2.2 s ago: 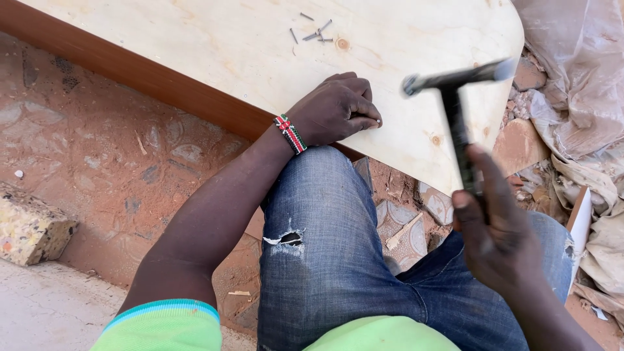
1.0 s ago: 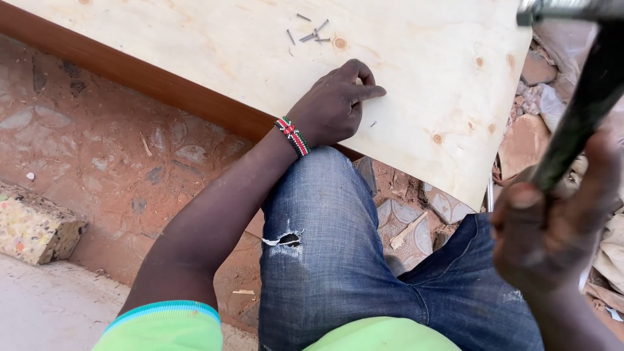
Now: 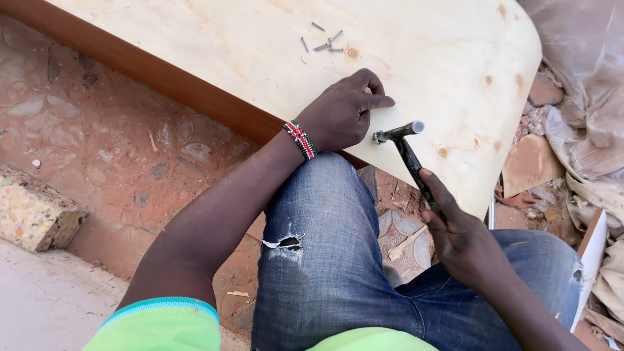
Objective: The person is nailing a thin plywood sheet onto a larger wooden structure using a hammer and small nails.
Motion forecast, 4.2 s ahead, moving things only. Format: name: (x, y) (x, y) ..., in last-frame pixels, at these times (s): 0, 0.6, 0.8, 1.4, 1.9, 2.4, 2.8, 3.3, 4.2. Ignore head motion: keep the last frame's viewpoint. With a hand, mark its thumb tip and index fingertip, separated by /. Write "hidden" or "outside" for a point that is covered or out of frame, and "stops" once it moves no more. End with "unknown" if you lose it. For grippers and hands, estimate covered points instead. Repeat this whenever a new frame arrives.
black metal hammer: (411, 164) (503, 101) (411, 158) (413, 153) (408, 152) (465, 198) (487, 207) (497, 206) (490, 190)
left hand: (362, 109)/(391, 105) (361, 107)/(390, 103) (362, 107)/(392, 102) (365, 106)/(393, 101) (361, 107)/(391, 100) (332, 60)/(333, 46) (340, 40)/(332, 43) (395, 58)/(403, 46) outside
right hand: (442, 216)/(443, 175) (497, 181)/(523, 131) (456, 205)/(450, 176) (443, 204)/(436, 156) (435, 207)/(429, 156) (475, 243)/(478, 199) (482, 253)/(495, 208) (493, 247)/(505, 207) (480, 236)/(472, 214)

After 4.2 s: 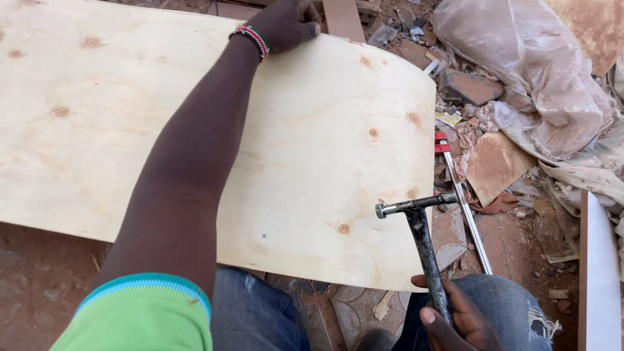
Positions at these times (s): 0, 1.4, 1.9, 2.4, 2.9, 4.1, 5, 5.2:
black metal hammer: (426, 249) (425, 240) (425, 239) (419, 222) (342, 29) (341, 26) (343, 24) (400, 9)
small nail: hidden hidden (320, 37) (322, 42) (320, 42) (310, 47) stops
left hand: (315, 30)/(314, 28) (322, 33)/(319, 29) (318, 44)/(318, 34) (320, 47)/(322, 38) (315, 49)/(320, 41) (296, 23)/(305, 23) (294, 18)/(288, 31) (296, 15)/(288, 32)
right hand: (425, 313)/(417, 279) (421, 301)/(421, 272) (422, 300)/(421, 272) (420, 273)/(415, 248) (358, 80)/(357, 28) (350, 67)/(350, 12) (354, 53)/(353, 6) (382, 42)/outside

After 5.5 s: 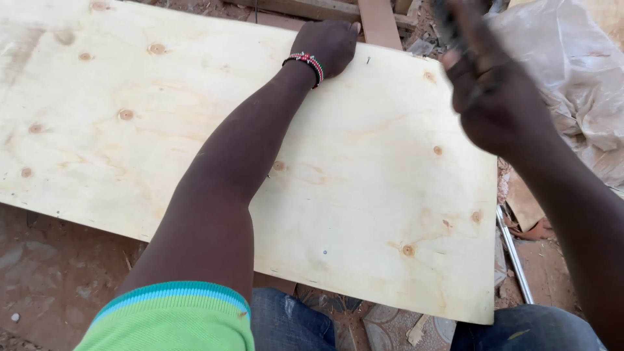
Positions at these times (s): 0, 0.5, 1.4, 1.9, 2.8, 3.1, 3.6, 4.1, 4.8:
black metal hammer: (449, 24) (481, 23) (403, 42) (416, 104) (442, 266) (445, 261) (465, 253) (457, 245) (456, 86)
small nail: hidden hidden hidden hidden hidden hidden (376, 65) (378, 82) (376, 84)
left hand: (357, 25)/(345, 37) (358, 24)/(344, 45) (355, 25)/(343, 43) (360, 14)/(352, 19) (252, 159)/(247, 151) (317, 102)/(313, 100) (372, 69)/(372, 63) (375, 86)/(370, 86) (374, 89)/(368, 90)
right hand: (456, 55)/outside (467, 53)/outside (428, 83)/(421, 37) (435, 160)/(435, 106) (452, 338)/(460, 271) (453, 333)/(461, 270) (469, 321)/(481, 263) (462, 310)/(476, 253) (455, 150)/(474, 86)

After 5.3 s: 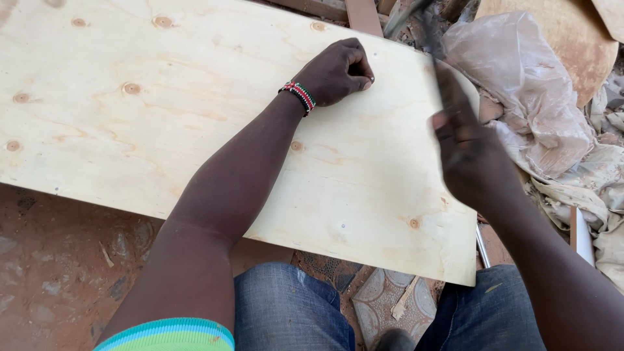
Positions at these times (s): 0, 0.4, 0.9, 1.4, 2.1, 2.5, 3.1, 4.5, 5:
black metal hammer: (438, 60) (445, 55) (398, 96) (407, 101) (518, 49) (472, 54) (393, 99) (475, 226) (481, 229)
small nail: hidden hidden hidden hidden hidden hidden hidden (319, 114) (353, 94)
left hand: (368, 85)/(363, 83) (367, 87)/(362, 85) (347, 78)/(367, 72) (345, 79)/(365, 76) (343, 85)/(366, 82) (341, 84)/(364, 81) (342, 80)/(363, 79) (309, 119)/(307, 113) (352, 103)/(352, 92)
right hand: (442, 119)/(454, 68) (443, 115)/(456, 63) (433, 138)/(439, 89) (418, 145)/(420, 100) (485, 103)/(519, 50) (457, 113)/(474, 58) (430, 139)/(429, 106) (484, 283)/(486, 236) (486, 284)/(490, 238)

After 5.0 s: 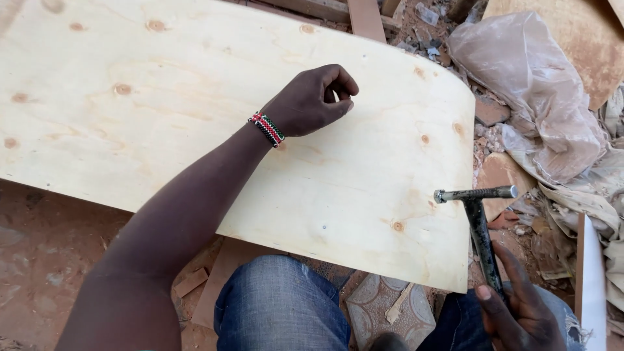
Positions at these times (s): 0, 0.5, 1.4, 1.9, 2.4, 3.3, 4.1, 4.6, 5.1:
black metal hammer: (482, 237) (459, 219) (431, 177) (384, 149) (421, 129) (545, 165) (543, 126) (385, 159) (500, 236)
small nail: (351, 98) (349, 116) (350, 128) (350, 132) (349, 134) (342, 138) stops
left hand: (350, 108)/(350, 96) (345, 118)/(352, 114) (347, 129)/(350, 130) (346, 133)/(349, 131) (346, 135)/(350, 136) (332, 127)/(346, 126) (334, 132)/(347, 131) (336, 124)/(345, 125) (257, 96)/(244, 101)
right hand: (484, 294)/(491, 247) (460, 268)/(472, 222) (432, 234)/(447, 182) (406, 198)/(409, 153) (424, 200)/(438, 149) (509, 183)/(511, 205) (467, 193)/(493, 167) (411, 205)/(405, 157) (505, 288)/(509, 240)

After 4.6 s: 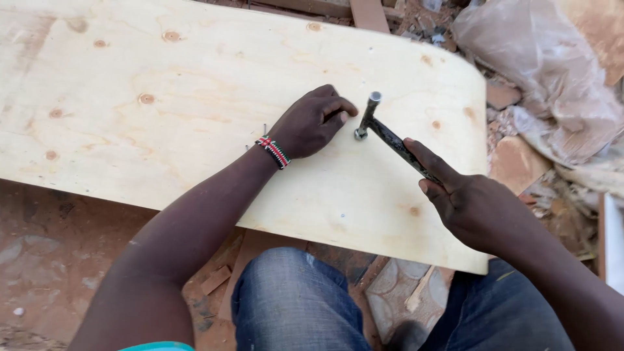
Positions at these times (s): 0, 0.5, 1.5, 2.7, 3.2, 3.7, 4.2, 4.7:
black metal hammer: (395, 143) (514, 211) (492, 230) (389, 184) (386, 180) (404, 160) (524, 147) (522, 150)
small nail: hidden (272, 92) (343, 159) (342, 169) (339, 169) (337, 176) stops
left hand: (345, 113)/(353, 114) (267, 92)/(255, 97) (334, 157)/(340, 151) (338, 165)/(340, 166) (336, 167)/(338, 169) (323, 165)/(340, 152) (324, 164)/(340, 150) (315, 156)/(333, 147)
right hand: (424, 186)/(414, 140) (523, 261)/(523, 214) (503, 283)/(503, 231) (411, 231)/(406, 182) (418, 229)/(407, 180) (437, 222)/(427, 172) (488, 226)/(509, 181) (455, 226)/(473, 195)

